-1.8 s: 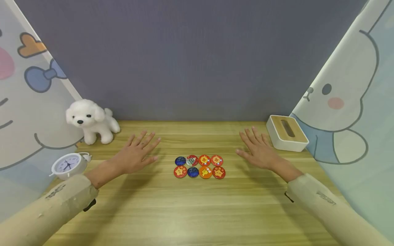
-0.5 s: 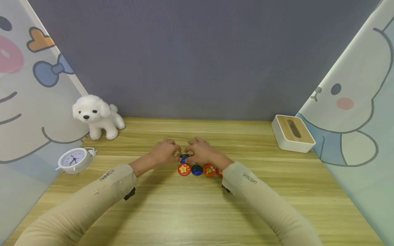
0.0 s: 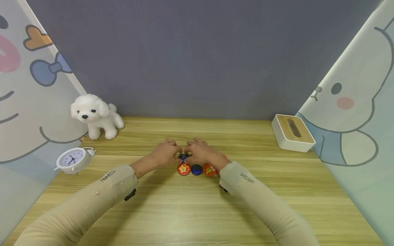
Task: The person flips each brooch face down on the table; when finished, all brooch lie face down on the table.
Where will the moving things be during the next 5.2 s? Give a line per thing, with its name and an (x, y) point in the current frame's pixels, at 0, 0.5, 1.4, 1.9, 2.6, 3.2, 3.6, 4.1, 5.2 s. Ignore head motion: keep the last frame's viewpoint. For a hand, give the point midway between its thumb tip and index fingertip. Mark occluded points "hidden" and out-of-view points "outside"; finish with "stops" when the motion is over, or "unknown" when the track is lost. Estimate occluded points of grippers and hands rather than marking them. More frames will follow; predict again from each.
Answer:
left hand: (180, 160) (181, 160) (180, 156) stops
right hand: (182, 160) (183, 160) (183, 159) (179, 159) (183, 158) (185, 154) (188, 154) (187, 152) (186, 156)

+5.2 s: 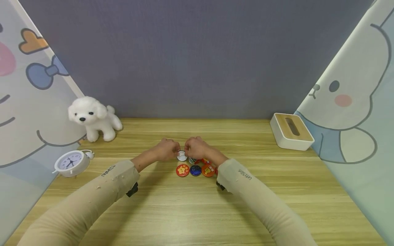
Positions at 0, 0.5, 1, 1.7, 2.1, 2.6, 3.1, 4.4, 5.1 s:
left hand: (178, 156) (178, 155) (178, 155) (178, 157) (179, 157) (179, 156) (179, 156) (188, 157) (189, 160)
right hand: (184, 157) (185, 156) (185, 156) (185, 157) (187, 159) (187, 158) (187, 157) (196, 159) (195, 160)

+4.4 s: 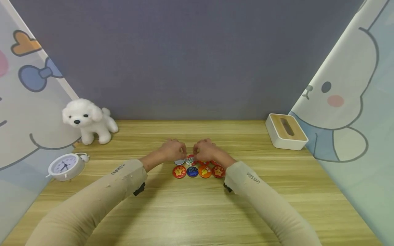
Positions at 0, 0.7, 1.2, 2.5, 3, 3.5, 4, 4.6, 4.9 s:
red and white striped brooch: (191, 160) (191, 160) (191, 159) (190, 156) (190, 153) stops

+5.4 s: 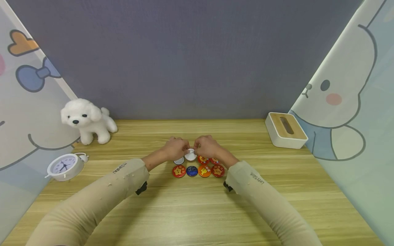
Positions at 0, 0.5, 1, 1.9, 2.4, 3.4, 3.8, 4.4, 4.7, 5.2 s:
left hand: (188, 153) (185, 154) (186, 156) (186, 155) (185, 155) (185, 156) (186, 156) (189, 150) (193, 149) (196, 155)
right hand: (194, 154) (196, 156) (199, 157) (198, 157) (198, 157) (198, 158) (198, 157) (199, 152) (203, 150) (206, 157)

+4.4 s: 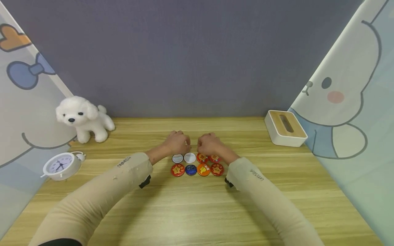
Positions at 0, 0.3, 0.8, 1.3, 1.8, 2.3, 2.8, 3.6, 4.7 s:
left hand: (188, 149) (192, 148) (195, 154) (197, 158) (197, 160) (197, 160) (198, 158) (198, 157) (198, 153)
right hand: (198, 151) (203, 149) (206, 156) (204, 159) (204, 160) (203, 160) (204, 157) (200, 159) (207, 154)

